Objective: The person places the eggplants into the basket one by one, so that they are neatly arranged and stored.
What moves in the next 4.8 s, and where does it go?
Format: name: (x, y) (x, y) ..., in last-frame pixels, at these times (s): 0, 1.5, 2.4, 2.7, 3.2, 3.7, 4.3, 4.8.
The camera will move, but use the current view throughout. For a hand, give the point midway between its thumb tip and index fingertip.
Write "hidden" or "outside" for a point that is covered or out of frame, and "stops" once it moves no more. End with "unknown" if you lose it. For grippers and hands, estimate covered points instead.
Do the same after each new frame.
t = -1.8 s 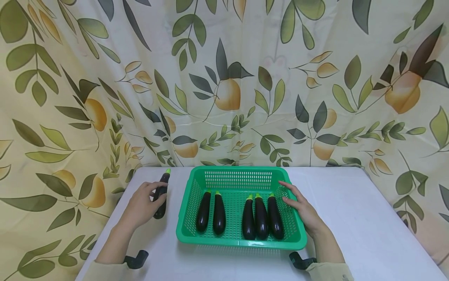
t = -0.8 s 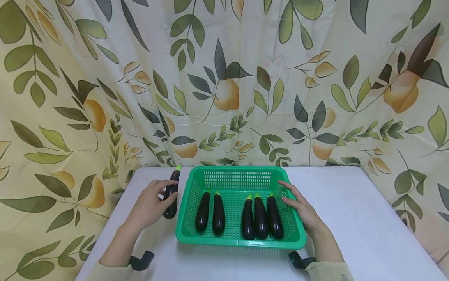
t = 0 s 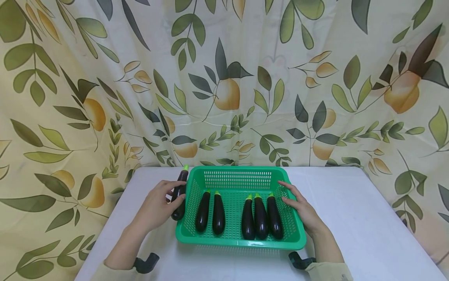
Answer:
dark purple eggplant: (180, 195) (201, 197) (210, 197) (214, 198) (218, 199) (223, 201) (228, 204) (230, 206)
left hand: (194, 190) (214, 196) (223, 199) (227, 200) (231, 202) (236, 204) (241, 207) (243, 209)

